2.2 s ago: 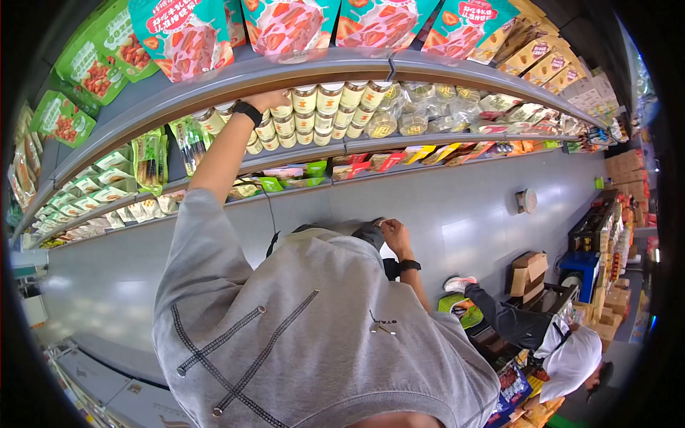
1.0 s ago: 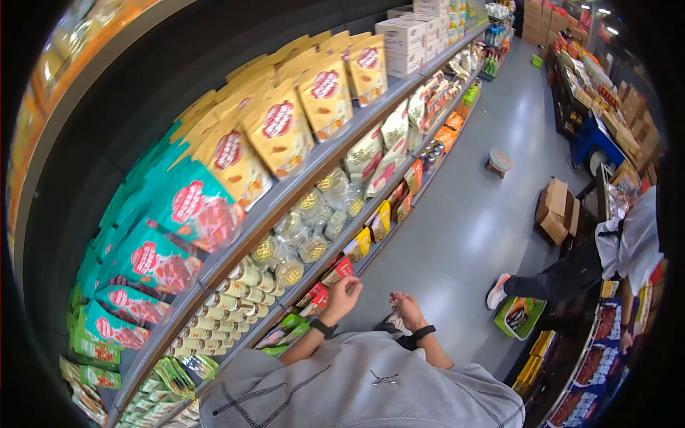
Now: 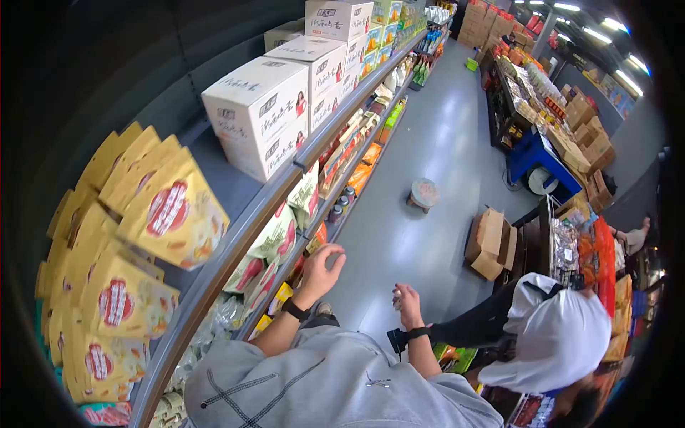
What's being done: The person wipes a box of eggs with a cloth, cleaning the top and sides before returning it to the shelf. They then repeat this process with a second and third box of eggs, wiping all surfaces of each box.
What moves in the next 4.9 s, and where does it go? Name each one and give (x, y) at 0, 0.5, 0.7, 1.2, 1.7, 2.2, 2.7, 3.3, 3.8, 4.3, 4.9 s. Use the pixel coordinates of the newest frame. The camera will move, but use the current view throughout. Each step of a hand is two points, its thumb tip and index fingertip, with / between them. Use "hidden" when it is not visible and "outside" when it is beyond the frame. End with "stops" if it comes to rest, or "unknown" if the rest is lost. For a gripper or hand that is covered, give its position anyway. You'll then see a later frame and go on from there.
crumpled white cloth: (397, 299) (386, 193) (366, 138) (342, 46) (304, 62) (311, 64) (313, 61) (277, 80) (288, 79) (263, 101) (338, 52)
left hand: (343, 258)/(340, 251) (289, 112)/(260, 94) (277, 107)/(256, 91) (277, 109)/(257, 91) (272, 109)/(252, 94) (273, 104)/(252, 92) (273, 108)/(253, 93) (276, 107)/(256, 91) (286, 114)/(246, 94) (279, 118)/(244, 86) (272, 116)/(249, 99)
right hand: (399, 284)/(396, 286) (385, 190)/(384, 187) (367, 125)/(361, 128) (343, 49)/(340, 37) (304, 64)/(300, 56) (313, 69)/(305, 56) (312, 63)/(309, 51) (289, 86)/(277, 77) (306, 80)/(294, 75) (277, 104)/(270, 104) (346, 59)/(343, 51)

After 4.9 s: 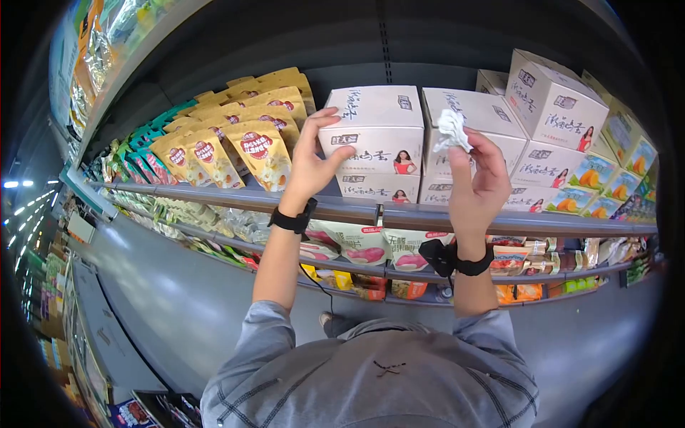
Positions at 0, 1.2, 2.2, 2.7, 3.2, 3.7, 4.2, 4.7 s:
white egg box with blue lettering: (374, 128) (357, 134) (357, 131) (355, 132) (358, 135) stops
crumpled white cloth: (452, 131) (404, 145) (338, 179) (357, 171) (366, 174) (380, 185) (350, 201) (346, 209)
left hand: (353, 150)/(338, 120) (362, 155)/(336, 118) (325, 133)/(336, 120) (344, 145)/(334, 121) stops
right hand: (457, 148)/(463, 134) (405, 159)/(412, 141) (346, 192)/(342, 177) (363, 185)/(361, 171) (371, 186)/(372, 172) (378, 188)/(380, 176) (349, 197)/(359, 199) (349, 199)/(355, 198)

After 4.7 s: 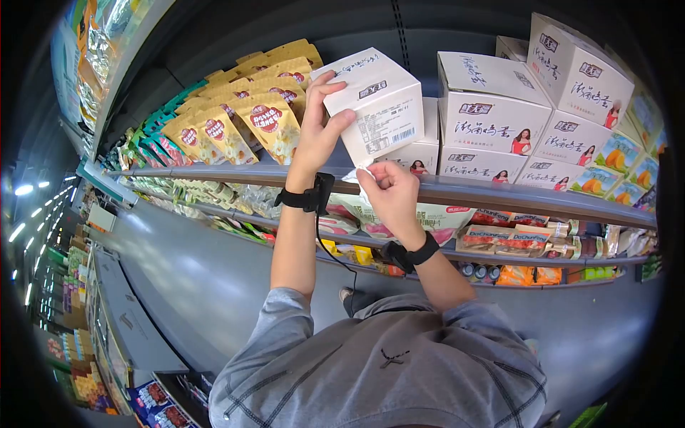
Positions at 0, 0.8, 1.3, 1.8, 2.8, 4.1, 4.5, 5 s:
white egg box with blue lettering: (370, 104) (367, 108) (358, 116) (350, 123) (351, 124) (351, 127) stops
crumpled white cloth: (360, 181) (418, 168) (415, 189) (376, 177) (398, 136) (381, 158) (425, 118) (415, 141)
left hand: (352, 113)/(344, 85) (329, 109)/(317, 74) (297, 114)/(325, 112) (292, 143)/(343, 140) (303, 146)/(331, 134) (304, 158)/(333, 142) (300, 161)/(330, 146) (300, 164)/(329, 148)
right hand: (362, 170)/(370, 169) (430, 161)/(428, 156) (426, 179)/(427, 166) (375, 178)/(379, 168) (399, 150)/(399, 134) (379, 176)/(379, 166) (423, 134)/(428, 119) (413, 158)/(417, 145)

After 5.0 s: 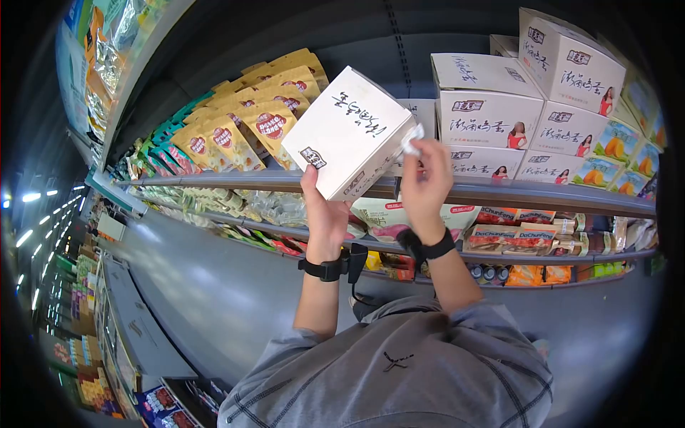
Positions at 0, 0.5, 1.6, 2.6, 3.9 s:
white egg box with blue lettering: (350, 133) (351, 135) (350, 137) (350, 137) (371, 293)
crumpled white cloth: (412, 140) (396, 161) (399, 156) (395, 155) (417, 267)
left hand: (303, 166)/(330, 151) (306, 167)/(332, 153) (307, 168)/(333, 156) (303, 173)/(334, 160) (310, 291)/(347, 269)
right hand: (411, 157)/(414, 144) (398, 170)/(397, 163) (397, 171)/(395, 164) (393, 171)/(391, 165) (423, 276)/(417, 266)

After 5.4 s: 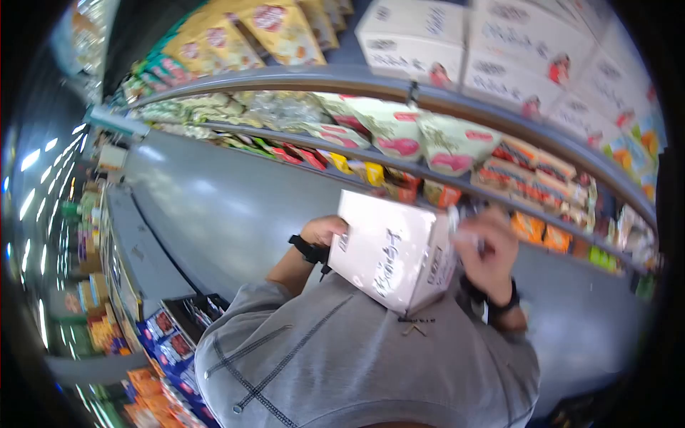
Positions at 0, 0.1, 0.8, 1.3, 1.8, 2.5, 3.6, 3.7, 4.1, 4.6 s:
white egg box with blue lettering: (393, 250) (398, 244) (378, 225) (407, 214) (400, 224) (365, 203) (386, 221) (389, 221) (392, 226) (393, 230)
crumpled white cloth: (457, 225) (443, 269) (437, 194) hidden hidden (400, 188) (419, 173) (426, 161) (408, 166) (408, 173)
left hand: (343, 231)/(378, 201) (345, 230)/(369, 221) (332, 224)/(353, 215) (360, 205)/(383, 202) (353, 188)/(346, 165) (343, 173)/(352, 163) (365, 211)/(367, 173) (367, 210)/(368, 170) (374, 219)/(374, 165) (376, 229)/(375, 168)
right hand: (456, 238)/(460, 229) (444, 277)/(446, 272) (431, 192)/(434, 185) (455, 187)/(446, 178) (431, 177)/(410, 186) (405, 192)/(389, 169) (414, 166)/(400, 163) (423, 152)/(409, 141) (415, 166)/(406, 160) (421, 173)/(409, 169)

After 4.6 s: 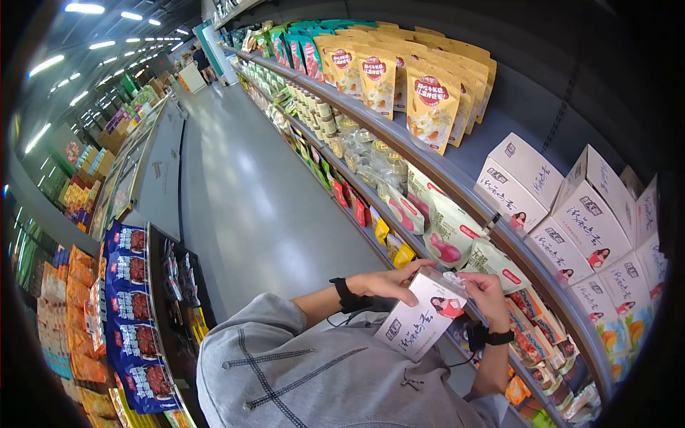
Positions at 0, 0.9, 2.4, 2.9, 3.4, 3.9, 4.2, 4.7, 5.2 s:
white egg box with blue lettering: (422, 315) (426, 318) (444, 320) (450, 312) (452, 308) (447, 314) (457, 295) (524, 226) (626, 186)
crumpled white cloth: (454, 279) (447, 291) (463, 280) (489, 327) hidden hidden hidden (516, 327) (601, 283)
left hand: (414, 307)/(434, 261) (415, 320)/(446, 262) (432, 323)/(470, 265) (437, 310)/(462, 268) (440, 299)/(459, 248) (421, 304)/(437, 292) (424, 270)/(431, 282) (457, 202)/(489, 220) (597, 204)/(604, 135)
right hand: (463, 284)/(456, 277) (459, 295)/(453, 285) (474, 291)/(469, 282) (496, 315)/(491, 312) (451, 333)/(460, 311) (464, 333)/(459, 322) (485, 315)/(475, 305) (501, 311)/(522, 283) (637, 260)/(619, 241)

